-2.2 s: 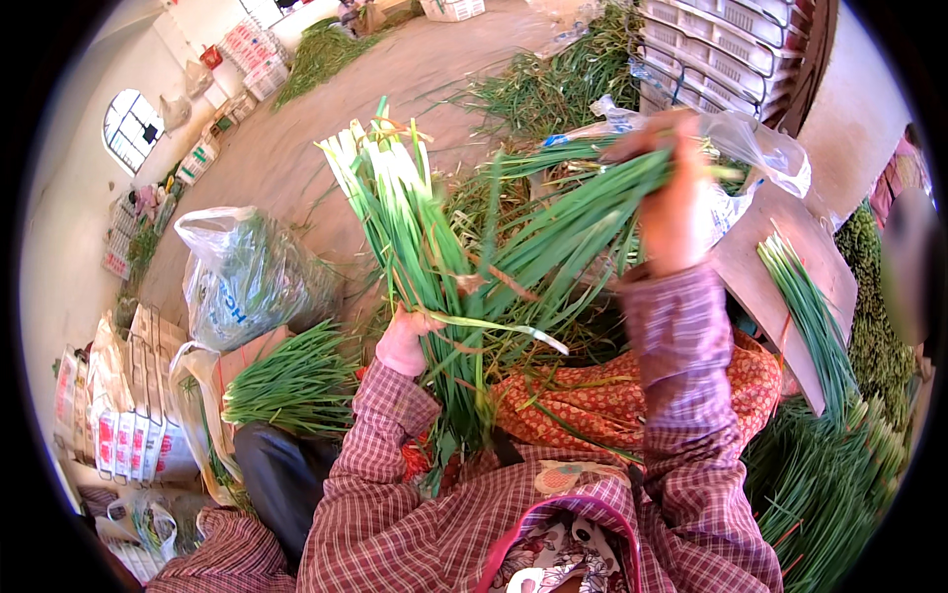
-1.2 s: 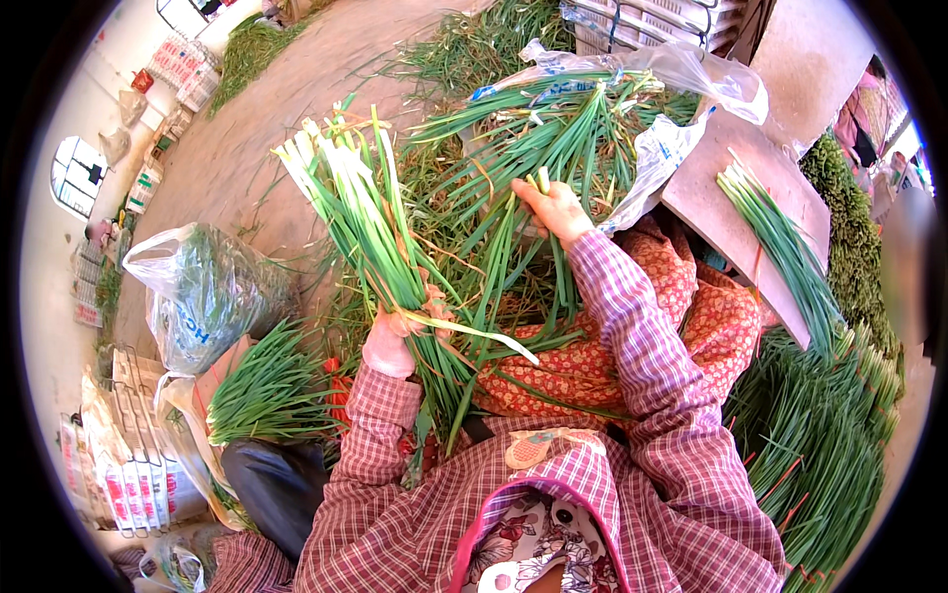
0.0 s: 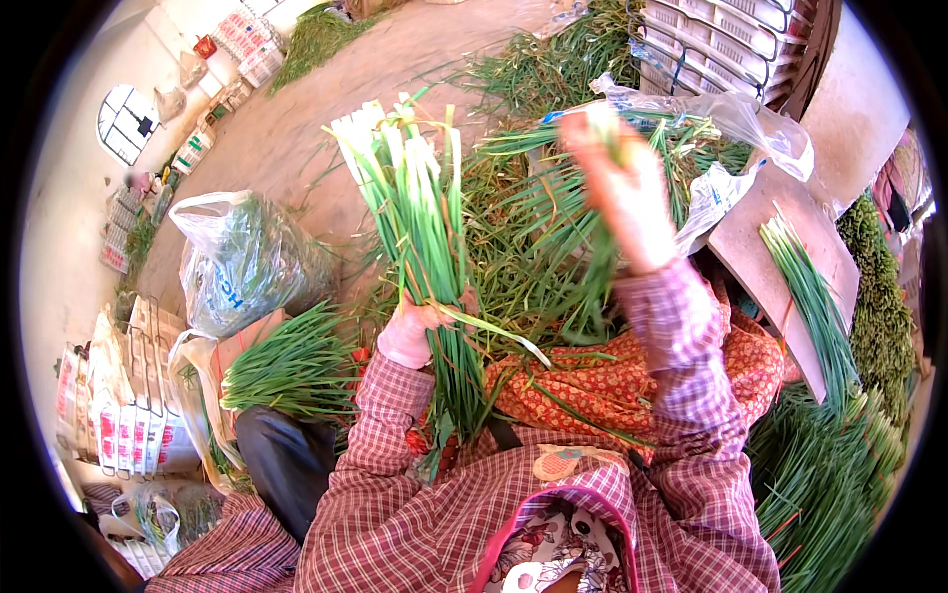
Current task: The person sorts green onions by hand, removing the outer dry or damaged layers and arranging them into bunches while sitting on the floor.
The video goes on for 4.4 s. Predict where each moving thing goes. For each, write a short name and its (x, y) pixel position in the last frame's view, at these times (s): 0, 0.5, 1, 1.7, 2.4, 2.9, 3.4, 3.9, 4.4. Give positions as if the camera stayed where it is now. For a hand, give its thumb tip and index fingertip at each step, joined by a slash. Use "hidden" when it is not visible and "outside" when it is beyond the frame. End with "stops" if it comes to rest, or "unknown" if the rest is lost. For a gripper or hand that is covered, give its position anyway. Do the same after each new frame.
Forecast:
bunch of green onions: (427, 249) (431, 252) (438, 255) (422, 257) (350, 256) (405, 242) (416, 240) (430, 247) (429, 244)
bunch of cleaned green onions: (604, 222) (627, 202) (523, 250) (524, 237) (526, 268) (495, 306) (509, 303) (526, 266) (524, 277)
left hand: (448, 316)/(455, 275) (458, 304)/(465, 266) (455, 299)/(465, 273) (438, 301)/(449, 294) (374, 275)/(371, 246) (435, 276)/(442, 254) (445, 295)/(447, 269) (458, 305)/(463, 275) (441, 258)/(452, 240)
right hand: (571, 137)/(570, 138) (647, 101)/(631, 104) (494, 191)/(504, 172) (516, 178)/(520, 162) (490, 231)/(481, 221) (446, 286)/(434, 264) (454, 294)/(452, 260) (469, 208)/(482, 189) (471, 229)/(482, 217)

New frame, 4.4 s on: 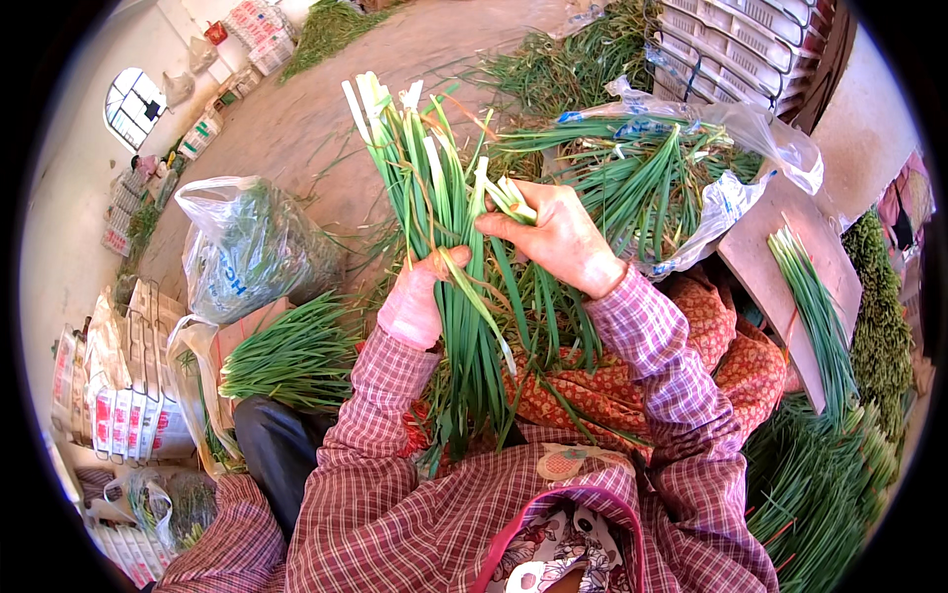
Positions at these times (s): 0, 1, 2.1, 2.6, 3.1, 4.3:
bunch of green onions: (440, 237) (416, 240) (443, 239) (445, 241) (421, 237) (418, 216)
bunch of cleaned green onions: (536, 274) (531, 269) (537, 238) (510, 260) (524, 251) (586, 216)
left hand: (453, 252)/(463, 235) (433, 266)/(445, 260) (472, 269)/(473, 252) (469, 277)/(474, 263) (437, 257)/(452, 229) (441, 259)/(444, 231)
right hand: (485, 224)/(496, 213) (497, 218)/(501, 208) (507, 160)/(504, 160) (465, 198)/(476, 186) (514, 178)/(506, 165) (534, 132)/(538, 132)

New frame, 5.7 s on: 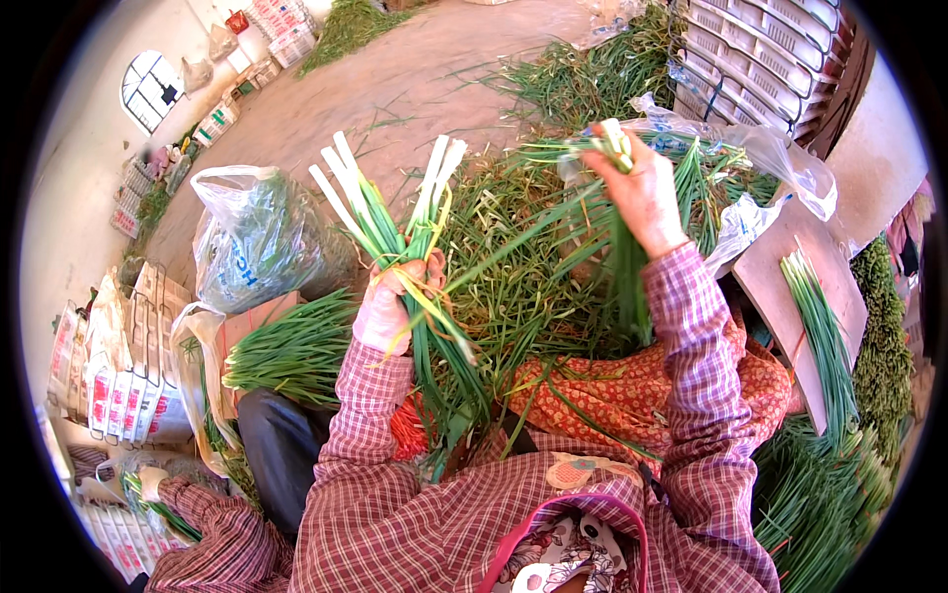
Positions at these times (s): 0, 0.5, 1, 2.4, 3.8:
bunch of green onions: (406, 267) (421, 263) (444, 249) (433, 243) (479, 240)
bunch of cleaned green onions: (627, 230) (556, 254) (564, 245) (624, 211) (561, 264)
left hand: (405, 271)/(407, 241) (436, 260)/(441, 228) (465, 259)/(465, 223) (443, 227)/(448, 210) (489, 238)/(500, 212)
right hand: (584, 151)/(595, 145) (510, 185)/(515, 187) (514, 166)/(515, 161) (689, 104)/(677, 105) (514, 188)/(518, 177)

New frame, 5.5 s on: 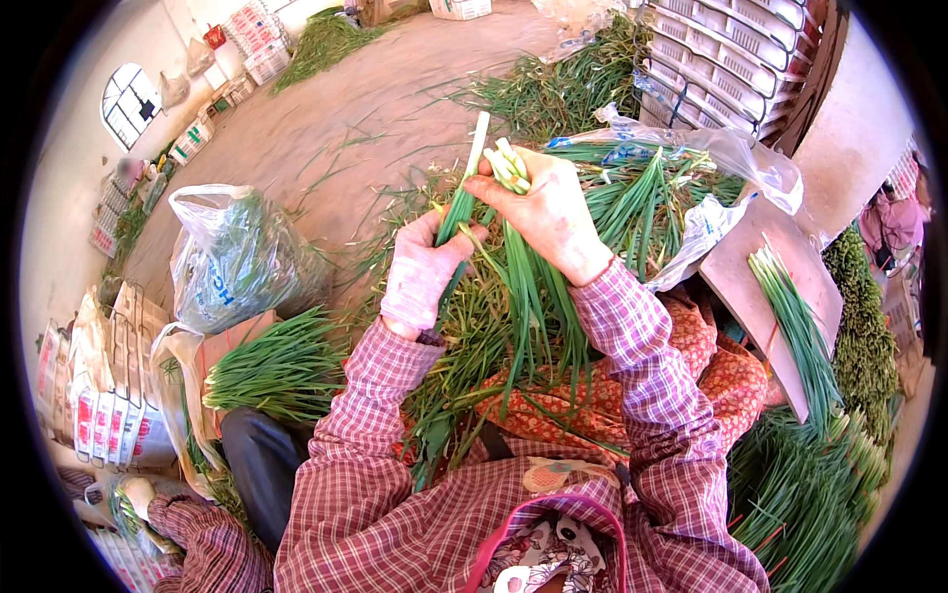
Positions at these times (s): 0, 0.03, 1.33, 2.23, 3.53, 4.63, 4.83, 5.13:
bunch of green onions: (453, 225) (456, 225) (412, 228) hidden hidden hidden hidden hidden
bunch of cleaned green onions: (533, 267) (537, 266) (533, 278) (557, 139) (412, 355) (308, 224) (358, 167) (807, 136)
left hand: (479, 231)/(473, 218) (479, 233)/(474, 218) (431, 227)/(429, 208) (439, 321)/(435, 301) (432, 257)/(422, 135) (167, 126)/(173, 107) (276, 55)/(274, 29) outside
right hand: (472, 185)/(486, 173) (474, 185)/(488, 174) (487, 225)/(493, 221) outside (409, 197)/(418, 193) (539, 303)/(546, 285) (518, 225)/(560, 129) (579, 118)/outside

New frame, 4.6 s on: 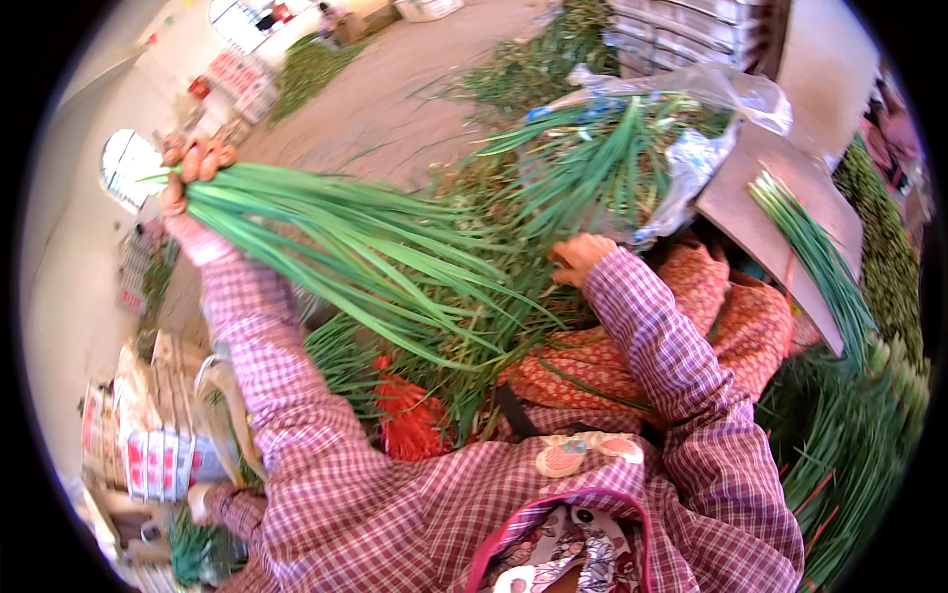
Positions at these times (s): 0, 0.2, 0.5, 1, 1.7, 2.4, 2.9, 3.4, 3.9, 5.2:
bunch of cleaned green onions: (304, 225) (330, 164) outside (848, 226) (811, 255) (819, 257) stops
bunch of green onions with dry leaves: hidden hidden hidden hidden (582, 153) (610, 124) (609, 120) (650, 100) (618, 122) (590, 83)
left hand: (176, 172)/(178, 157) (249, 100)/(243, 79) outside (585, 11)/(599, 10) (610, 125)/(600, 125) (645, 123)/(636, 110) (638, 157)/(630, 123) (679, 108)/(684, 88) (669, 131)/(669, 94) (597, 56)/(597, 40)
right hand: (551, 270)/(557, 252) (494, 192)/(516, 97) (505, 80)/outside (839, 221)/(845, 182) (771, 215)/(780, 192) (677, 165)/(677, 164) (682, 151)/(682, 151) (708, 86)/(722, 85) (722, 77)/(730, 67) (587, 104)/(605, 49)

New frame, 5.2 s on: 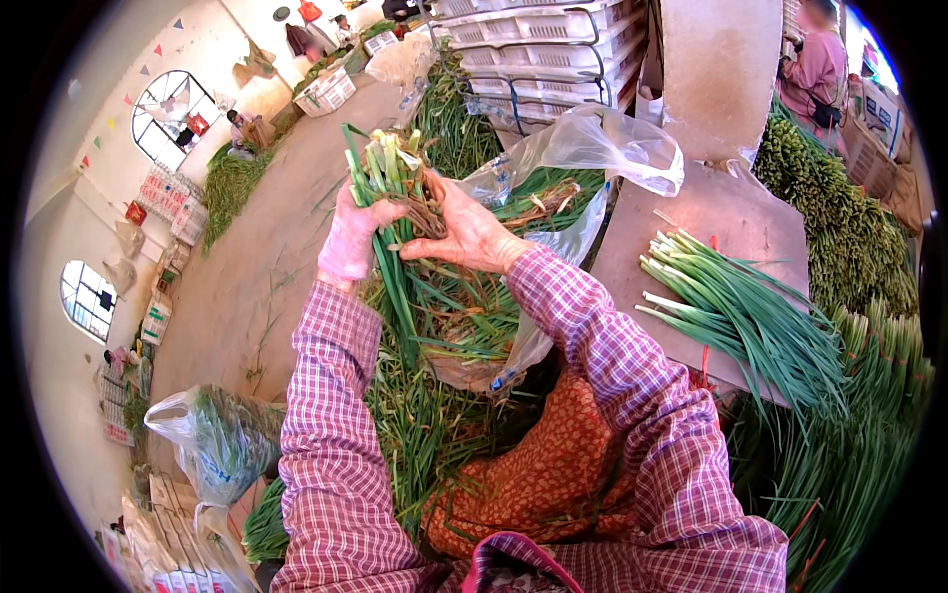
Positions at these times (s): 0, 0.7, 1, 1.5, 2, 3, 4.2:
bunch of green onions with dry leaves: (400, 230) (203, 360) (241, 404) (288, 397) (280, 409) (280, 400) (294, 411)
clump of dry onion leaves: hidden hidden hidden hidden (300, 376) (384, 381) hidden
left hand: (390, 202)/(395, 169) (100, 299)/(114, 276) (168, 336)/(179, 315) (275, 415)/(235, 310) (307, 439)/(268, 388) (283, 421)/(267, 398) (306, 440)/(316, 418)
right hand: (401, 258)/(417, 166) (486, 295)/(487, 244) (280, 410)/(273, 291) (285, 412)/(290, 345) (286, 422)/(282, 361) (400, 380)/(396, 397) (330, 322)/(338, 304)

